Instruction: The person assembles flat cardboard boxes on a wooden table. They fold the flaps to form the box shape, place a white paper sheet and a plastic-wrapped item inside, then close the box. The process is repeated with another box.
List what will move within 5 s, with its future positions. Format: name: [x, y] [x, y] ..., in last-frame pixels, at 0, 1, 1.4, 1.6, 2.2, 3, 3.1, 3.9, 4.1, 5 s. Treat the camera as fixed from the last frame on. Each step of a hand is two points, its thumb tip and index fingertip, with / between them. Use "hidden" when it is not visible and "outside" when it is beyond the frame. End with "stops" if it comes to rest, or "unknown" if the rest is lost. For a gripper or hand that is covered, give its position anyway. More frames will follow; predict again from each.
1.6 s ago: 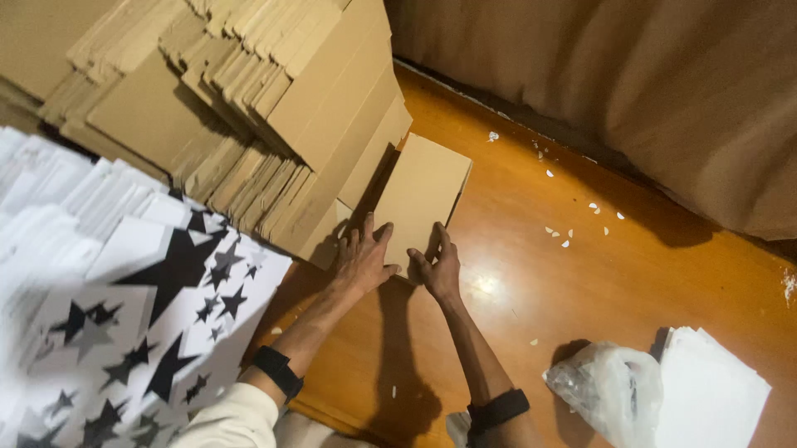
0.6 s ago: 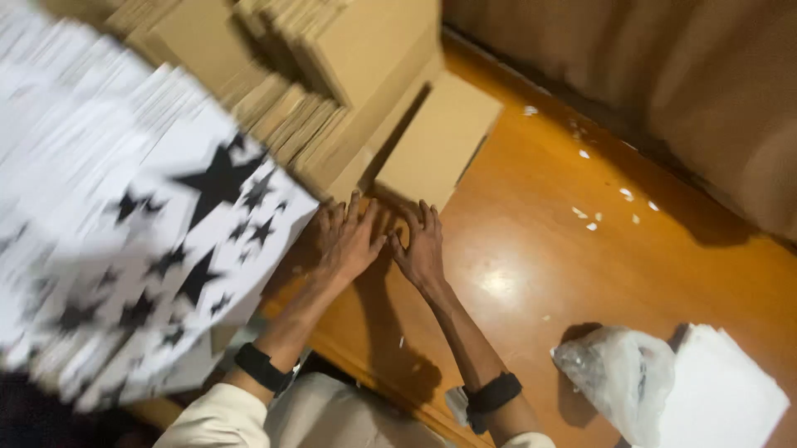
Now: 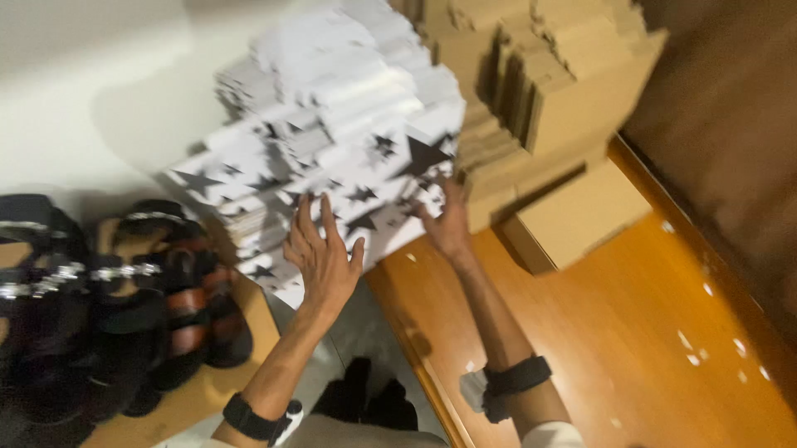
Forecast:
white star-patterned cardboard box: [374, 193] [532, 286] [666, 416] outside [747, 427] [777, 340] [727, 327] [644, 373] [705, 443] [619, 419]
left hand: [360, 243]/[328, 200] [491, 283]/[464, 236] [656, 385]/[643, 312] [691, 425]/[696, 341] outside/[712, 381] [696, 351]/[743, 313] [679, 301]/[705, 259] [563, 280]/[542, 250] [629, 308]/[619, 283] [588, 348]/[569, 323]
right hand: [418, 206]/[437, 175] [614, 288]/[647, 285] outside outside outside [668, 419]/[671, 408] [665, 415]/[673, 412] outside outside outside

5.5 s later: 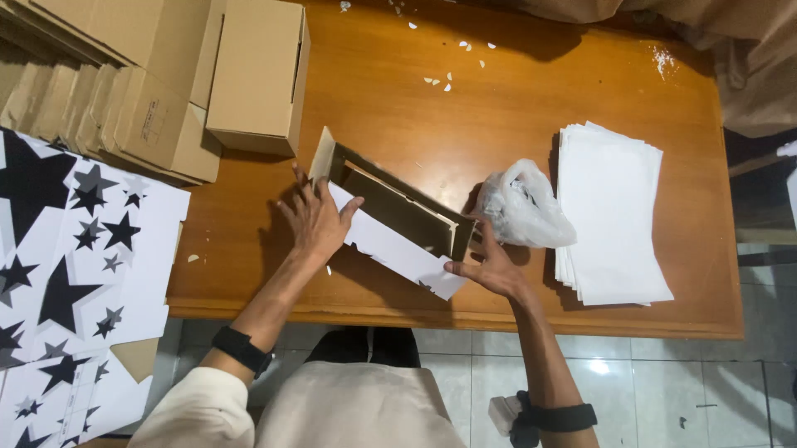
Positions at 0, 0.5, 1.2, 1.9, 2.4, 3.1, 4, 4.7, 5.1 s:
white star-patterned cardboard box: [392, 218] [404, 215] [400, 215] [403, 226] [399, 223] [398, 225] [429, 225] stops
left hand: [359, 205]/[319, 178] [370, 226]/[353, 179] [389, 253]/[367, 215] [387, 234]/[360, 194] [391, 236]/[364, 208] [347, 225]/[359, 200] [395, 266]/[389, 214] [399, 227]/[384, 183] [397, 222]/[385, 181]
right hand: [446, 268]/[470, 216] [467, 214]/[456, 204] [452, 219]/[470, 212] [488, 232]/[484, 232] [440, 231]/[474, 209] [444, 232]/[455, 212] [414, 258]/[425, 222] [419, 268]/[428, 237] [422, 263]/[440, 215]

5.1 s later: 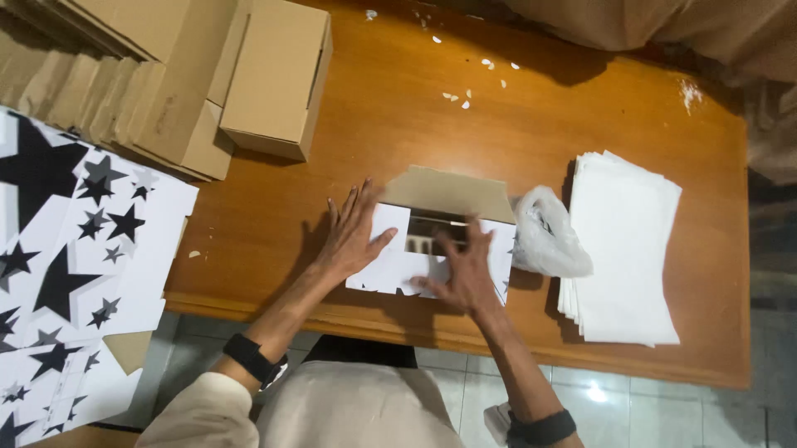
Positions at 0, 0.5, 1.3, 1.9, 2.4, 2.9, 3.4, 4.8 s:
white star-patterned cardboard box: [431, 243] [421, 261] [422, 250] [420, 250] [416, 261] [406, 247] [405, 265] [410, 238]
left hand: [395, 233]/[386, 191] [385, 242]/[389, 211] [392, 252]/[380, 209] [394, 247]/[381, 204] [352, 227]/[342, 213] [327, 226]/[326, 236] [338, 262]/[321, 231] [372, 272]/[353, 213]
right hand: [415, 278]/[438, 232] [468, 261]/[475, 227] [440, 260]/[455, 232] [444, 255]/[462, 233] [469, 254]/[509, 227] [490, 242]/[496, 239] [472, 253]/[480, 229] [433, 280]/[461, 251]

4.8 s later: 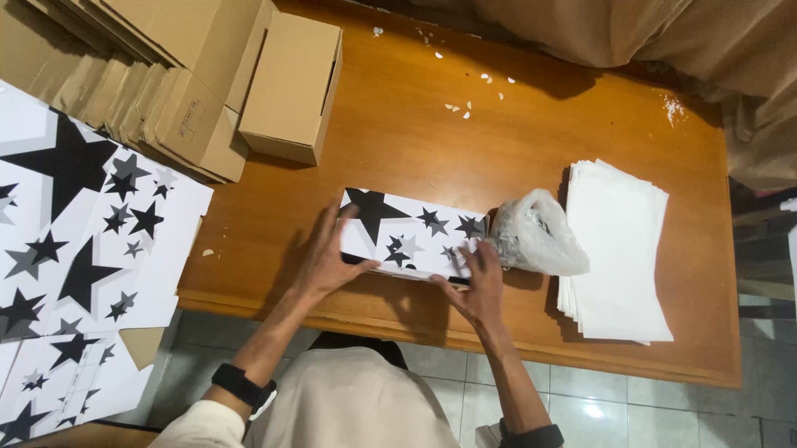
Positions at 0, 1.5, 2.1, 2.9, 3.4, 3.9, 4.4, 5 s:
white star-patterned cardboard box: [413, 236] [408, 256] [410, 258] [355, 195] [358, 194] [369, 195] [372, 190] [418, 205]
left hand: [377, 270]/[359, 214] [337, 217]/[338, 203] [338, 287]/[326, 266] [340, 293]/[345, 271] [335, 277]/[345, 270] [334, 264]/[350, 255] [323, 245]/[334, 237] [376, 270]/[381, 261]
right hand: [436, 277]/[462, 249] [474, 231]/[471, 226] [357, 271]/[363, 266] [385, 284]/[373, 262] [387, 294]/[386, 282] [408, 296]/[401, 268] [426, 250]/[428, 233] [444, 270]/[444, 265]

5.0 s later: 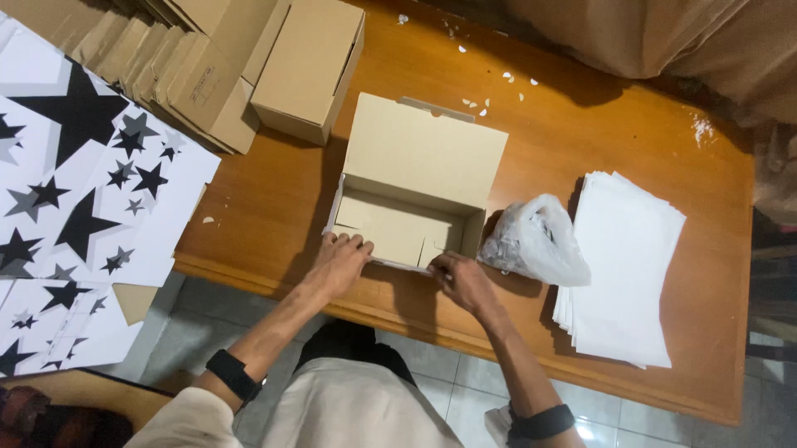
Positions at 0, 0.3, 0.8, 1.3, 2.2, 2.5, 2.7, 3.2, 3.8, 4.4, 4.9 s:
white star-patterned cardboard box: [415, 197] [419, 191] [420, 190] [421, 190] [418, 187] [421, 187] [422, 182] [424, 189] [423, 181] [441, 202] [445, 221]
left hand: [363, 259]/[369, 250] [359, 260]/[375, 245] [362, 273]/[373, 249] [345, 267]/[359, 250] [341, 264]/[350, 247] [331, 253]/[339, 247] [328, 252]/[337, 242] [320, 241]/[340, 231] [371, 252]/[389, 246] [390, 286]/[392, 269] [373, 286]/[374, 277]
right hand: [433, 268]/[433, 262] [442, 264]/[445, 258] [438, 284]/[434, 265] [441, 283]/[434, 270] [444, 279]/[435, 267] [450, 277]/[445, 269] [451, 280]/[445, 268] [445, 286]/[441, 276] [457, 259]/[449, 245] [424, 278]/[430, 275] [413, 298]/[408, 284]

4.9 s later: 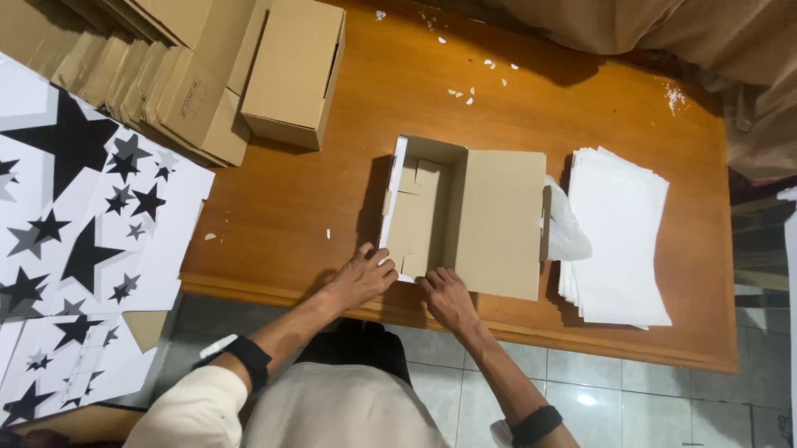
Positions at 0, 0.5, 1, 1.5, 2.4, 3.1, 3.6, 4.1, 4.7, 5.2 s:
white star-patterned cardboard box: [451, 214] [450, 219] [455, 218] [430, 222] [443, 232] [436, 227] [429, 222] [437, 228] stops
left hand: [388, 283]/[389, 275] [398, 288]/[406, 241] [387, 294]/[397, 275] [382, 245]/[368, 201] [346, 213]/[340, 215] [394, 257]/[395, 222] [398, 258]/[390, 214] [398, 263]/[399, 220] [396, 259]/[388, 217] [400, 265]/[392, 216]
right hand: [428, 291]/[421, 278] [425, 285]/[446, 244] [485, 258]/[533, 209] [504, 218]/[494, 201] [462, 273]/[467, 260] [453, 272]/[447, 260] [439, 270]/[443, 253] [448, 278]/[445, 261] [442, 279]/[439, 271] [440, 275]/[435, 264]

